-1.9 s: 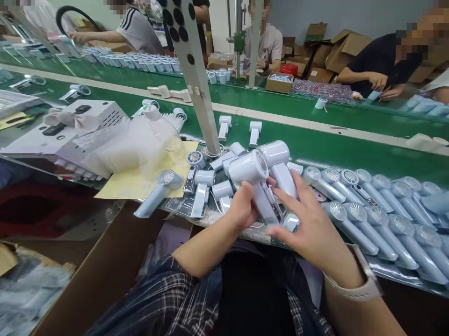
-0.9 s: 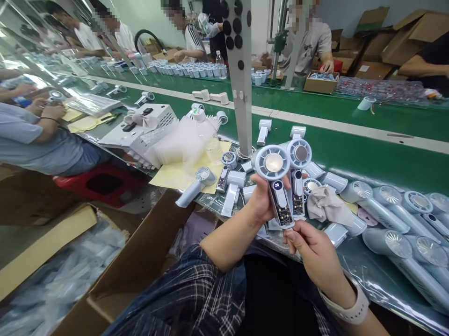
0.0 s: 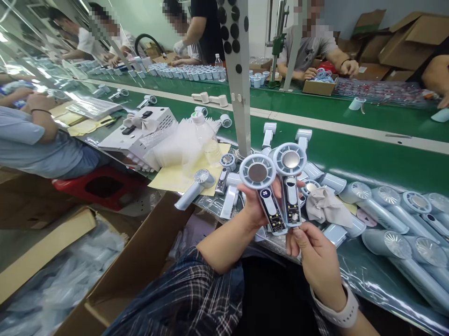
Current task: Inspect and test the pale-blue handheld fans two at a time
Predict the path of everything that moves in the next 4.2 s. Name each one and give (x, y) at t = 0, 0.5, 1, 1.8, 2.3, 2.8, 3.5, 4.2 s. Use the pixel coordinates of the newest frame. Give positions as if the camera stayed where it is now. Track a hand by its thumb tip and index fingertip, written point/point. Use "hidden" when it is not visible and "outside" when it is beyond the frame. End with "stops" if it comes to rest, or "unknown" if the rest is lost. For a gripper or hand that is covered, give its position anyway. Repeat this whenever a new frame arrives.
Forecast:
pale-blue handheld fan: (264, 189) (267, 188) (277, 201) (309, 234) (299, 238) (326, 244) (366, 229) (359, 228)
pale-blue handheld fan: (290, 177) (293, 178) (300, 183) (327, 248) (316, 251) (331, 198) (307, 196) (306, 199)
off-white wiping cloth: (326, 206) (326, 206) (326, 206) (349, 217) (314, 196) (324, 198) (340, 202) (340, 202)
left hand: (235, 183)/(274, 198) (243, 183)/(278, 197) (250, 202)/(286, 209) (300, 204)/(309, 246) (294, 210)/(300, 249) (311, 279)/(314, 238) (322, 225)/(308, 203) (318, 217)/(307, 204)
right hand: (293, 223)/(293, 247) (295, 225)/(295, 247) (301, 223)/(295, 241) (347, 214)/(340, 201) (303, 197)/(304, 216) (320, 236)/(312, 203) (344, 241)/(344, 227) (346, 234)/(340, 225)

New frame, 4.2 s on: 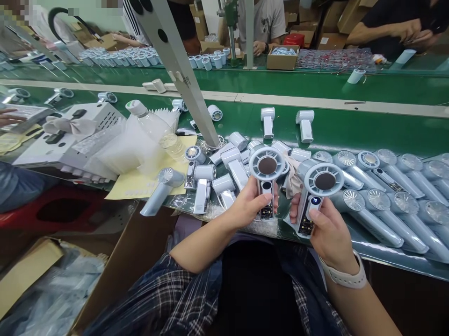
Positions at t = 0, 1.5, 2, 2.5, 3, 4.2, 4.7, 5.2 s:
pale-blue handheld fan: (316, 196) (316, 197) (332, 204) (346, 195) (342, 201) hidden (314, 196) outside
pale-blue handheld fan: (267, 179) (282, 188) (293, 189) (307, 189) (310, 192) hidden (293, 223) outside
left hand: (276, 194)/(271, 183) (274, 195)/(269, 186) (296, 190)/(297, 186) (305, 201)/(305, 185) (315, 205)/(305, 188) unknown
right hand: (306, 204)/(302, 197) (324, 201)/(310, 197) (341, 195)/(317, 199) (360, 192)/(356, 174) (350, 197)/(342, 184) unknown

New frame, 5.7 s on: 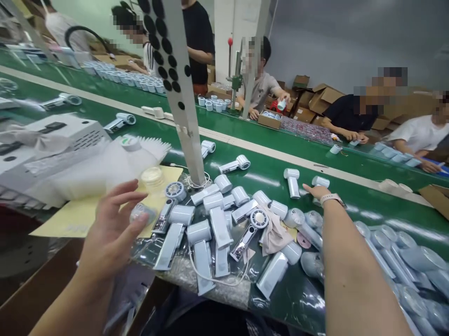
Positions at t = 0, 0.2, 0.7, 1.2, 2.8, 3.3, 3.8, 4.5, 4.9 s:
pale-blue handheld fan: (292, 181) (282, 176) (219, 260) (157, 274) (280, 266) (305, 279) (301, 284) (296, 285) (301, 285)
pale-blue handheld fan: (320, 184) (294, 174) (249, 228) (206, 226) (223, 252) (257, 251) (259, 253) (257, 253) (258, 256)
white charging cable: (217, 282) (217, 282) (221, 284) (226, 286) (222, 300) hidden hidden hidden hidden
left hand: (149, 207)/(145, 196) (167, 221)/(169, 211) (218, 232)/(246, 227) (165, 229)/(218, 222) (226, 258)/(244, 239) (267, 277)/(260, 253) (265, 280)/(260, 254) (264, 265)/(257, 246) (266, 269)/(260, 248)
right hand: (300, 188)/(304, 185) (282, 183)/(287, 181) (244, 263)/(250, 232) (230, 274)/(227, 271) (263, 276)/(266, 252) (290, 279)/(290, 264) (284, 281)/(281, 263) (286, 276)/(277, 267) (288, 274)/(279, 264)

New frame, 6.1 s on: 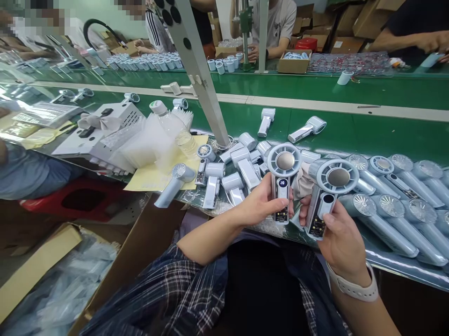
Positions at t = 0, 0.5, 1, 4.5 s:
pale-blue handheld fan: (329, 192) (331, 198) (335, 201) (431, 205)
pale-blue handheld fan: (283, 178) (297, 187) (291, 190) (293, 197)
left hand: (294, 203)/(284, 188) (290, 184)/(284, 186) (303, 201)/(304, 198) (317, 247)/(316, 175)
right hand: (320, 209)/(311, 200) (341, 203)/(315, 196) (341, 201)/(319, 199) (406, 218)/outside

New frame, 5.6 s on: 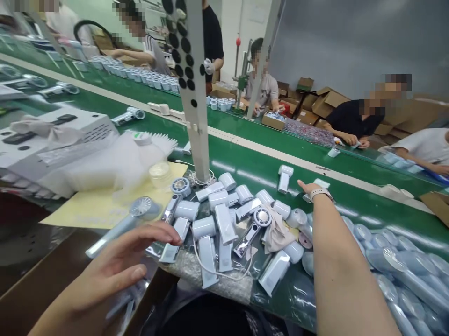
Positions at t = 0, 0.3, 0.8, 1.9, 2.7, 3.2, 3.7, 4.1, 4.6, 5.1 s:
pale-blue handheld fan: (285, 177) (272, 170) (249, 258) (191, 242) (190, 247) outside (40, 238) (106, 231) (140, 186) (77, 173)
pale-blue handheld fan: (318, 187) (288, 170) (271, 236) (213, 226) (214, 234) outside (80, 212) (135, 225) (153, 193) (51, 181)
clear plastic bottle: (151, 160) (151, 160) (151, 160) (151, 160) (151, 160) (152, 169) (232, 299) outside outside (218, 170)
white charging cable: (223, 275) (223, 275) hidden (225, 294) (237, 301) (216, 273) stops
left hand: (144, 267)/(172, 241) (152, 255)/(175, 240) (243, 251)/(263, 245) (169, 238)/(220, 236) (160, 238)/(215, 240) outside/(71, 261) outside/(101, 235) (26, 265)/(145, 229) (101, 177)/(154, 181) (59, 164)/(117, 161)

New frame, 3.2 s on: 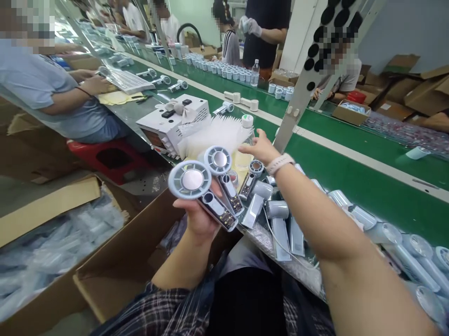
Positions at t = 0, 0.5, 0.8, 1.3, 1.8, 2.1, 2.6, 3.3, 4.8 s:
pale-blue handheld fan: (201, 191) (213, 175) (257, 183) (256, 157) (218, 136) (204, 137) (255, 170) outside outside
pale-blue handheld fan: (224, 175) (237, 164) (293, 181) (283, 163) (227, 137) (206, 133) (276, 168) outside (368, 239)
off-white wiping cloth: (356, 237) (356, 237) (356, 237) (356, 237) (356, 237) (356, 237) (356, 237) (419, 277) (416, 252)
clear plastic bottle: (245, 145) (353, 277) outside outside (339, 152) (252, 131) (240, 133) stops
left hand: (171, 195)/(221, 197) (176, 192)/(223, 186) (213, 189)/(253, 191) (226, 143)/(250, 155) (207, 128)/(227, 134) (192, 129)/(218, 135) (221, 159)/(258, 180) (371, 209)/(427, 262) (393, 269)/(387, 240)
right hand: (238, 151)/(254, 132) (394, 235)/(337, 222) (417, 311)/(350, 290) (388, 298)/(335, 290) (327, 145)/(323, 152) (241, 134)/(256, 122) unknown

